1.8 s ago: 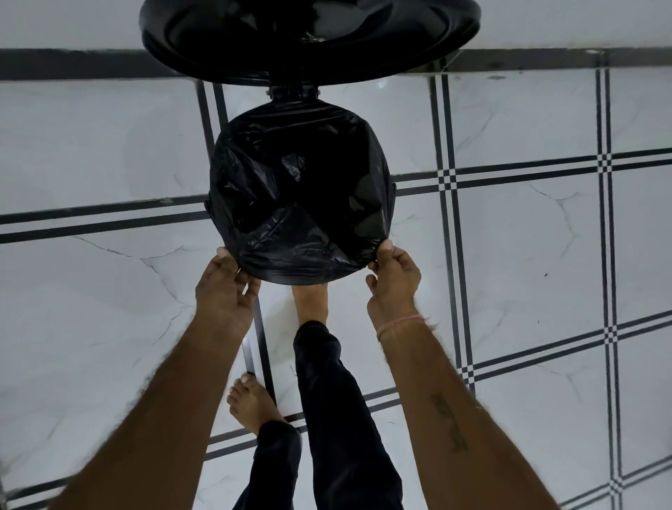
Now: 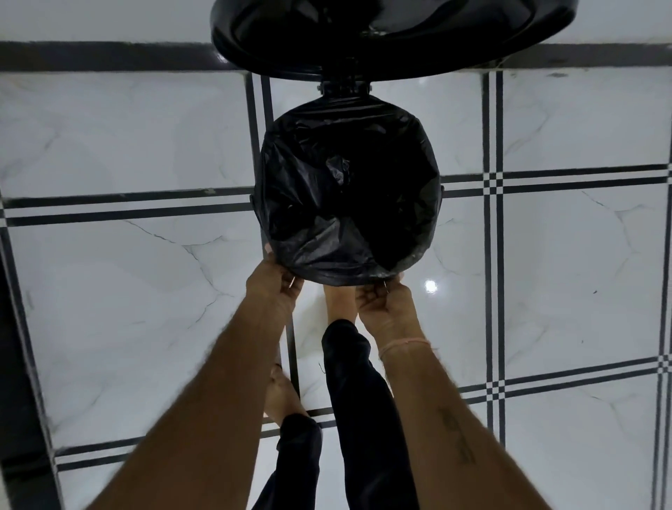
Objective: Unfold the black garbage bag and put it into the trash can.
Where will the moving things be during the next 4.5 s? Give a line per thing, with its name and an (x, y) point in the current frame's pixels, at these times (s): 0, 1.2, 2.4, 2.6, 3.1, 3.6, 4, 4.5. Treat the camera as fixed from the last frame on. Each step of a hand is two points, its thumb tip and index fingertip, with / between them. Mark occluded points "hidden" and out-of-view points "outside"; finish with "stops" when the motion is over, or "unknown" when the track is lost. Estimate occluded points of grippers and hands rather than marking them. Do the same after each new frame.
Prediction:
black garbage bag: (348, 191) (347, 192) (349, 208) (351, 191) stops
left hand: (283, 249)/(291, 250) (264, 231)/(280, 233) (268, 150)/(274, 154) stops
right hand: (392, 277)/(382, 271) (349, 244)/(357, 261) (318, 157)/(326, 154) (305, 210)/(294, 195) (307, 194)/(303, 190) (317, 234)/(320, 226) (320, 143)/(329, 129) (359, 201)/(385, 183)

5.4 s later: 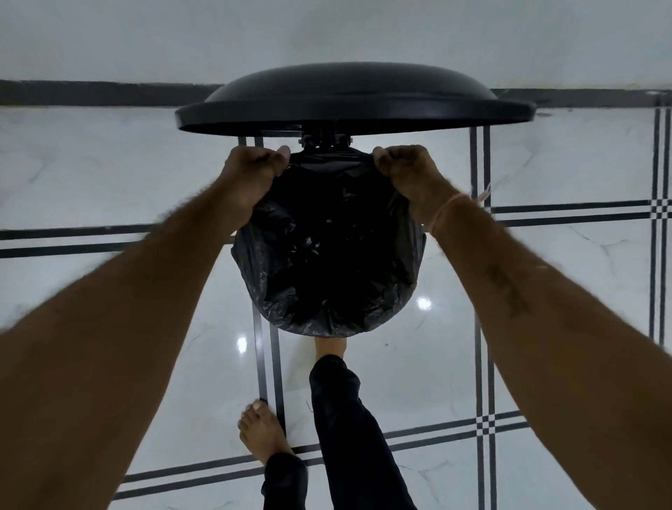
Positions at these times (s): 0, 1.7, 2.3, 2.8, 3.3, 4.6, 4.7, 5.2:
left hand: (290, 146)/(290, 174) (240, 247)/(257, 257) (250, 284)/(268, 285) unknown
right hand: (370, 154)/(372, 171) (415, 249)/(398, 260) (417, 274)/(396, 275) unknown

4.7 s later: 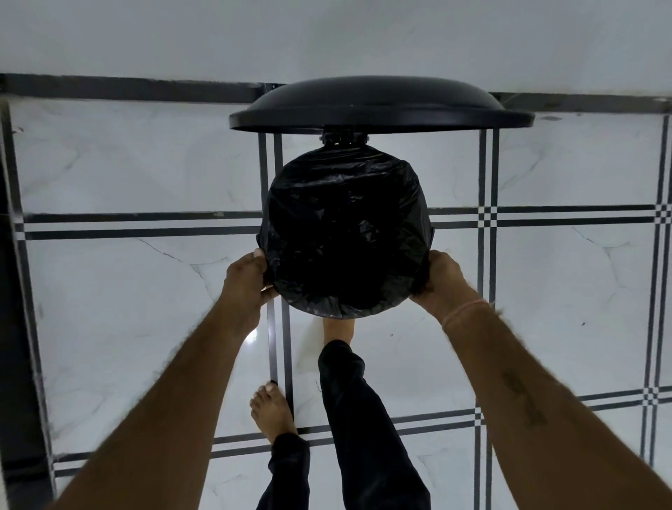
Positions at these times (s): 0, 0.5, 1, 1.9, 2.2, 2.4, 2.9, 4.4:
left hand: (263, 251)/(284, 253) (266, 272)/(291, 274) (270, 276)/(289, 272) (270, 275)/(288, 272) (270, 276)/(289, 274) (271, 275)/(290, 273) (282, 285)/(297, 285) (268, 254)/(278, 256)
right hand: (418, 263)/(407, 254) (418, 282)/(393, 280) (303, 239)/(301, 225) (339, 254)/(346, 242) (323, 315)/(335, 311) (327, 312)/(335, 303) (407, 299)/(383, 297) (441, 244)/(415, 259)

